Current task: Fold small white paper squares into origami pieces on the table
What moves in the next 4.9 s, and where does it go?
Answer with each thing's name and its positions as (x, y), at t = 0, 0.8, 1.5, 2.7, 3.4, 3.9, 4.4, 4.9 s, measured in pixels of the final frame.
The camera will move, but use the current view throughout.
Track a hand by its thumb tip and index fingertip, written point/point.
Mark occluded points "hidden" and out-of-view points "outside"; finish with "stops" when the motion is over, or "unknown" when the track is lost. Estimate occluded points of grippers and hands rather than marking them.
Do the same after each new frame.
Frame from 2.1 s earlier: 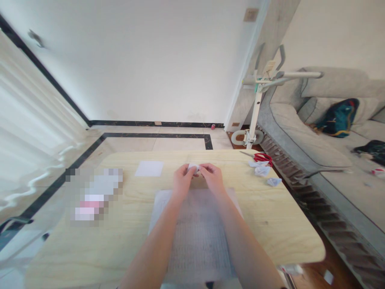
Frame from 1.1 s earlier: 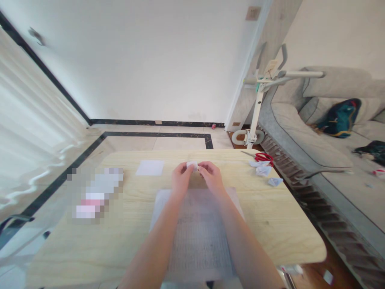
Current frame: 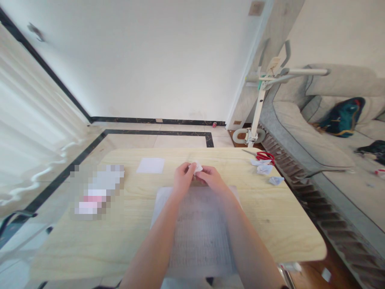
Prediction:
left hand: (195, 164)/(196, 172) (195, 164)/(197, 171) (196, 165)/(197, 171) (198, 167)/(200, 168) (201, 172)/(202, 163) (200, 168)/(200, 161) (198, 165)/(200, 167) (195, 167)/(197, 167)
right hand: (198, 174)/(196, 177) (198, 175)/(195, 177) (199, 173)/(198, 175) (203, 167)/(202, 170) (204, 168)/(207, 173) (209, 161)/(206, 162) (203, 164)/(206, 165) (202, 165)/(202, 165)

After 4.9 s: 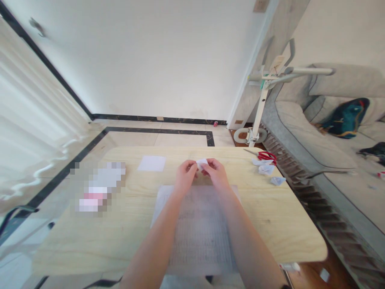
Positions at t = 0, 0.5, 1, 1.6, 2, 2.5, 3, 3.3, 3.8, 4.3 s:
left hand: (196, 166)/(198, 166) (195, 166)/(197, 174) (193, 168)/(195, 175) (190, 167)/(194, 164) (191, 166)/(194, 166) (201, 163)/(201, 170) stops
right hand: (203, 164)/(203, 164) (201, 168)/(201, 165) (199, 169)/(197, 167) (195, 174)/(192, 164) (196, 173)/(192, 164) (204, 162)/(200, 166) (203, 163)/(198, 163) (205, 161)/(200, 165) stops

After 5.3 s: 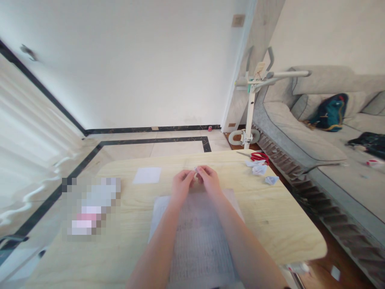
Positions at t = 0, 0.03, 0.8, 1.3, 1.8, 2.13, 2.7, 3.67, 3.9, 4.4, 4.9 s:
left hand: (195, 171)/(195, 179) (195, 171)/(194, 179) (192, 173)/(192, 184) (193, 173)/(194, 184) (191, 173)/(193, 185) (193, 173)/(193, 184) (189, 173)/(185, 183) stops
right hand: (198, 167)/(197, 172) (198, 168)/(197, 173) (195, 170)/(198, 182) (194, 172)/(198, 183) (193, 174)/(197, 183) (195, 175)/(198, 184) stops

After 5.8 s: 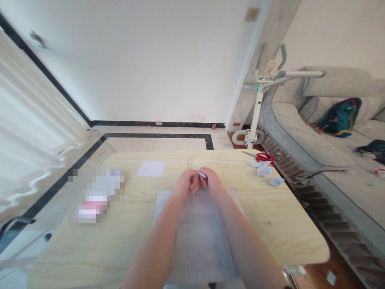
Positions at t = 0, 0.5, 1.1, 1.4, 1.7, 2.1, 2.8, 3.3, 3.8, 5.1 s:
small folded white paper: (202, 173) (199, 170) (200, 173) (198, 171) (200, 171) (199, 174) (201, 173) (198, 169) (197, 169) (199, 186)
left hand: (197, 171)/(194, 183) (196, 170)/(192, 181) (197, 171)/(191, 182) (198, 171)/(192, 183) (197, 170)/(190, 180) (196, 170)/(191, 181) (196, 171)/(192, 180) (197, 170)/(193, 180) (198, 171)/(192, 182) (197, 183)/(192, 195)
right hand: (200, 169)/(203, 179) (199, 173)/(202, 181) (200, 171)/(203, 181) (200, 171)/(203, 179) (199, 172)/(203, 180) (198, 172)/(203, 179) (199, 171)/(204, 179) (199, 171)/(204, 179) (199, 172)/(204, 180) (202, 181)/(198, 196)

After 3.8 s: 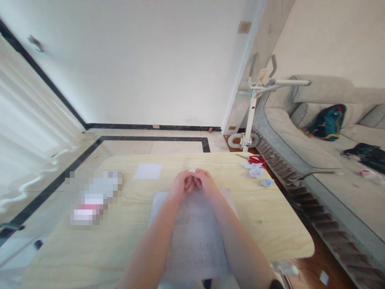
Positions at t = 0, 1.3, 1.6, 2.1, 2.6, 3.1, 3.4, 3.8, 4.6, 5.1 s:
small folded white paper: (192, 171) (194, 187) (194, 196) (192, 199) (193, 200) (194, 200) (188, 189) (187, 170) (192, 174) (194, 179)
left hand: (193, 173)/(187, 184) (192, 184)/(187, 196) (192, 192)/(188, 204) (186, 195)/(187, 208) (187, 198)/(189, 208) (188, 199)/(190, 210) (184, 192)/(186, 203) (185, 174)/(184, 193) (190, 173)/(184, 185) (193, 173)/(188, 183)
right hand: (194, 174)/(199, 181) (197, 182)/(193, 197) (202, 195)/(196, 206) (209, 208)/(192, 211) (209, 210)/(192, 211) (209, 207)/(193, 213) (197, 191)/(187, 208) (210, 183)/(186, 185) (198, 170)/(198, 182) (195, 175)/(197, 181)

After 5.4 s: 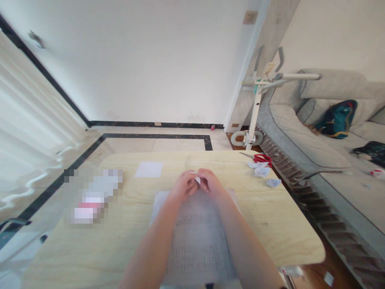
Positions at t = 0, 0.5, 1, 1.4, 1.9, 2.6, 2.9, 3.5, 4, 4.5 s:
small folded white paper: (198, 179) (198, 175) (199, 174) (196, 174) (199, 170) (200, 173) (201, 170) (201, 169) (201, 169) (198, 172)
left hand: (198, 175)/(190, 183) (199, 174)/(192, 186) (199, 173)/(194, 184) (198, 176)/(191, 185) (199, 174)/(195, 182) (199, 175)/(193, 180) (198, 171)/(197, 171) (201, 171)/(203, 171) (200, 170)/(203, 172) (197, 168)/(200, 175)
right hand: (198, 173)/(202, 182) (200, 172)/(203, 180) (200, 170)/(203, 179) (198, 171)/(202, 178) (201, 168)/(204, 177) (202, 168)/(205, 177) (203, 167)/(205, 174) (204, 165)/(203, 168) (203, 165)/(203, 168) (201, 166)/(203, 171)

